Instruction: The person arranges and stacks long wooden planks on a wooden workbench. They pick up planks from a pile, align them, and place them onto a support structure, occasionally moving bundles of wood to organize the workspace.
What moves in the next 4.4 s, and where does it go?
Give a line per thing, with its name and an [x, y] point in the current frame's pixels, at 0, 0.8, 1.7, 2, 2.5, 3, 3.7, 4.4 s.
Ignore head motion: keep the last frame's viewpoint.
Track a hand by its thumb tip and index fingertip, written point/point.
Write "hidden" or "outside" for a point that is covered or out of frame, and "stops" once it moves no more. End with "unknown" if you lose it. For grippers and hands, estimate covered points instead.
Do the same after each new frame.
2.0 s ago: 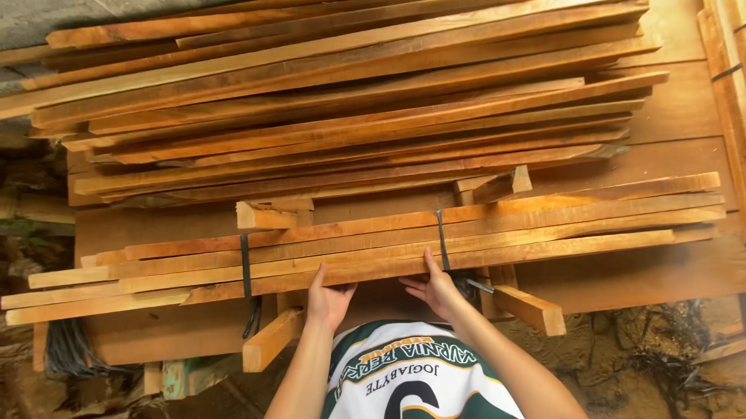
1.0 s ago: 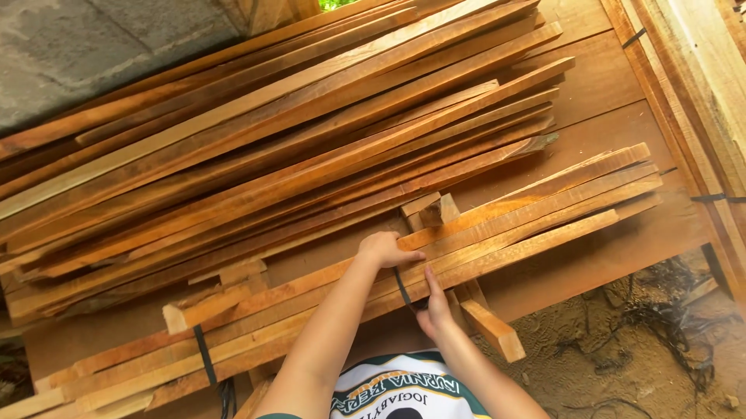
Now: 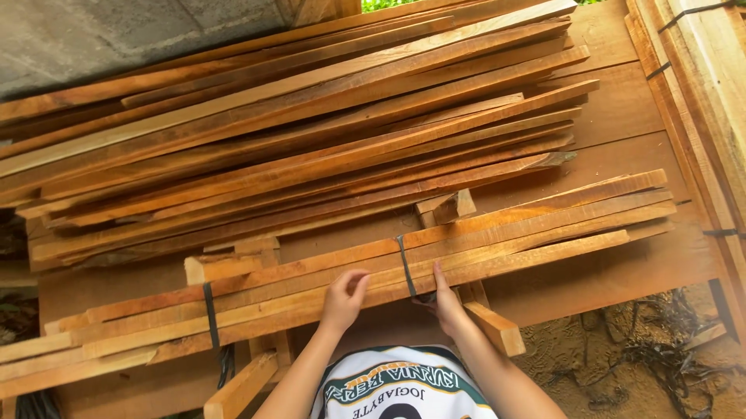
tied bundle of wooden planks: [332, 286] [329, 290] [318, 303] [317, 303] [330, 302] [336, 319] [340, 319] [344, 329]
left hand: [366, 281]/[369, 274] [264, 297]/[292, 307] [264, 304]/[288, 315] [265, 312]/[294, 317] [346, 346]/[345, 349] [340, 349]/[331, 302] [398, 290]/[377, 287] [455, 295]/[437, 296]
right hand: [437, 264]/[425, 275] [329, 279]/[338, 250] [294, 286]/[335, 270] [308, 288]/[341, 269] [318, 321]/[339, 281] [346, 346]/[345, 301] [454, 319]/[444, 318] [464, 298]/[443, 303]

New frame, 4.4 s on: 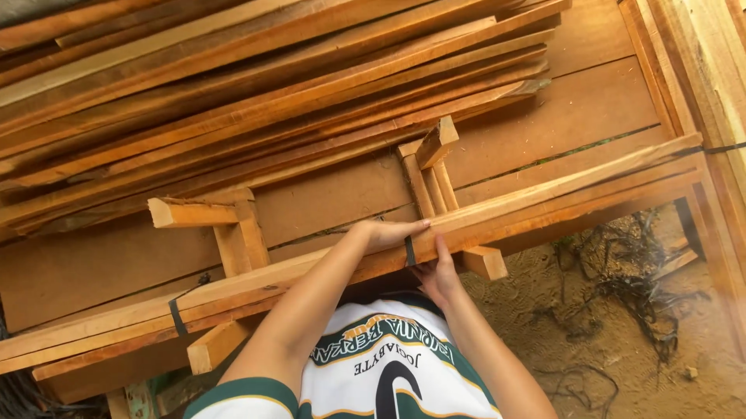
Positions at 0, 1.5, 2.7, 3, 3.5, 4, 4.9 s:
tied bundle of wooden planks: [326, 270] [306, 267] [332, 274] [318, 261] [308, 246] [318, 243] [319, 245]
left hand: [433, 220]/[417, 230] [252, 269]/[278, 272] [296, 284]/[325, 277] [282, 272]/[316, 267] [281, 244]/[298, 256] [277, 254]/[294, 268] [409, 209]/[395, 187]
right hand: [442, 222]/[424, 236] [266, 269]/[298, 257] [338, 238]/[361, 246] [321, 224]/[353, 236] [315, 223]/[350, 212] [384, 247]/[387, 275] [447, 205]/[424, 223]

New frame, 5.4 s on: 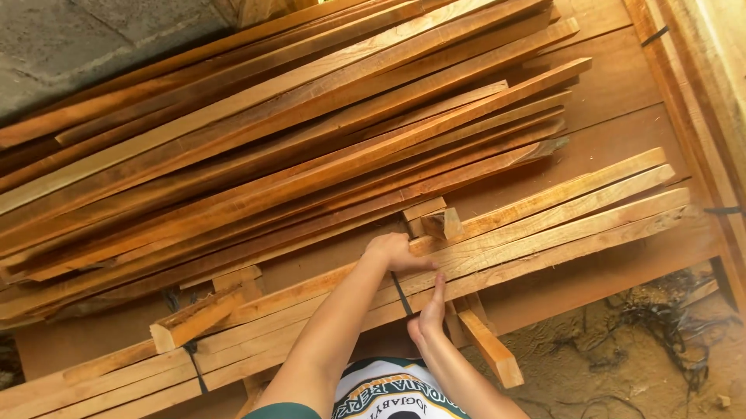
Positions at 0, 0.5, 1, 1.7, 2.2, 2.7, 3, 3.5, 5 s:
tied bundle of wooden planks: [326, 310] [313, 304] [315, 301] [312, 304] [305, 309] [304, 307] [306, 305] [305, 312] [311, 309]
left hand: [438, 268]/[405, 253] [408, 272]/[392, 237] [325, 333]/[307, 294] [334, 329]/[313, 292] [291, 316]/[294, 318] [258, 316]/[285, 311] [250, 314]/[282, 314] [258, 316]/[282, 319] [250, 324]/[273, 325]
right hand: [447, 276]/[435, 279] [441, 260]/[419, 272] [347, 345]/[318, 289] [313, 290]/[340, 271] [305, 292]/[334, 269] [305, 290]/[334, 268] [311, 284]/[341, 263] [308, 296]/[338, 271] [366, 273]/[375, 224]

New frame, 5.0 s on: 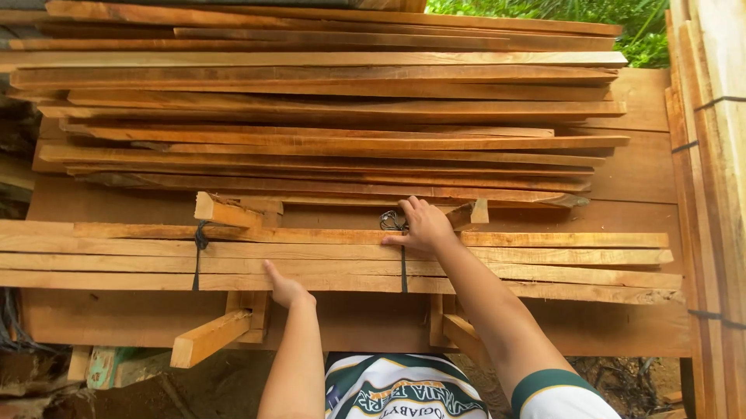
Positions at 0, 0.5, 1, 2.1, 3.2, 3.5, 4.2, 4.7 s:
tied bundle of wooden planks: [321, 261] [316, 259] [318, 262] [391, 308] [729, 387] [725, 313] [680, 245] [718, 261]
left hand: [263, 252]/[277, 267] [263, 253]/[276, 267] [247, 290]/[269, 278] [281, 369]/[312, 322] [728, 350]/[673, 328] outside/[698, 250] [699, 171]/[655, 181] outside/[739, 181]
right hand: [383, 242]/[402, 204] [375, 237]/[400, 234] [380, 236]/[400, 233] [534, 305]/[553, 294] outside outside outside/[689, 348] outside/[714, 354]

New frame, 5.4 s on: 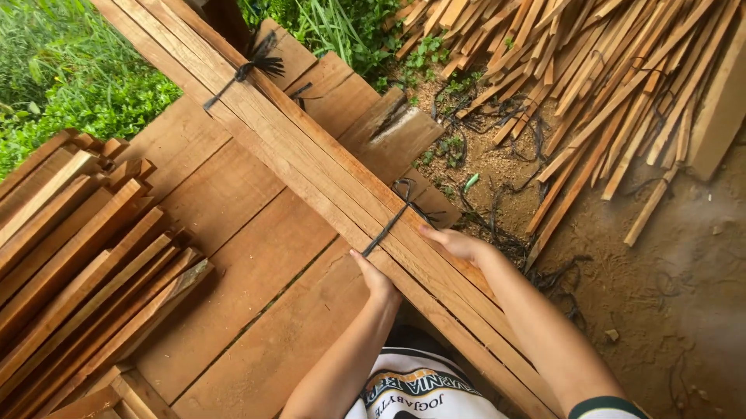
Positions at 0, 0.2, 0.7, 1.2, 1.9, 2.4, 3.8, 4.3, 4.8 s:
tied bundle of wooden planks: [326, 175] [328, 174] [320, 188] [297, 187] [307, 180] [310, 175] [338, 184] [335, 172] [334, 154]
left hand: [350, 246]/[374, 251] [350, 246]/[372, 255] [286, 233]/[305, 238] [264, 182]/[264, 187] [283, 189]/[274, 193] [282, 179]/[276, 182] [422, 296]/[407, 288] [429, 297]/[410, 291] [384, 272]/[388, 267]
right hand: [412, 224]/[424, 235] [419, 221]/[421, 229] [386, 194]/[403, 185] [318, 187]/[334, 173] [330, 175]/[347, 176] [336, 174]/[341, 171] [485, 278]/[483, 266] [478, 277]/[483, 269] [461, 215]/[459, 217]

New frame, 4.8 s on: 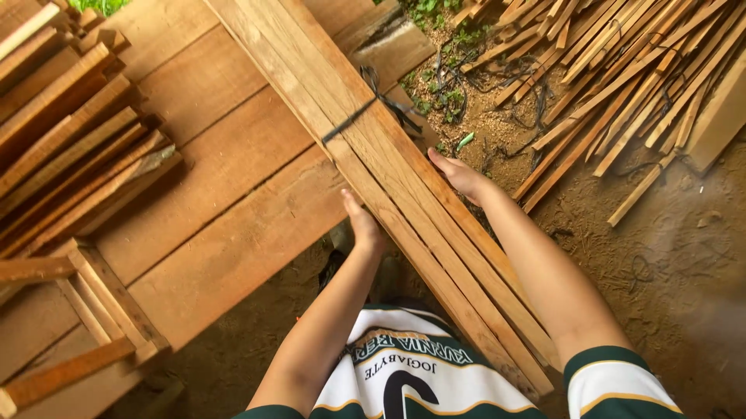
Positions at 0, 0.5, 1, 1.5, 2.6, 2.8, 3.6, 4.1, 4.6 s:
tied bundle of wooden planks: [305, 58] [297, 68] [274, 61] [294, 93] [315, 34] stops
left hand: [344, 184]/[349, 192] [272, 92]/[293, 107] [208, 65]/[241, 91] [171, 17]/[211, 41] [256, 89]/[232, 84] [266, 144]/[236, 135] outside outside outside
right hand: [431, 149]/[429, 158] [347, 83]/[364, 107] [288, 5]/[317, 48] [298, 25]/[297, 49] [301, 92]/[314, 63] [306, 158]/[312, 125] outside outside outside/[8, 269]

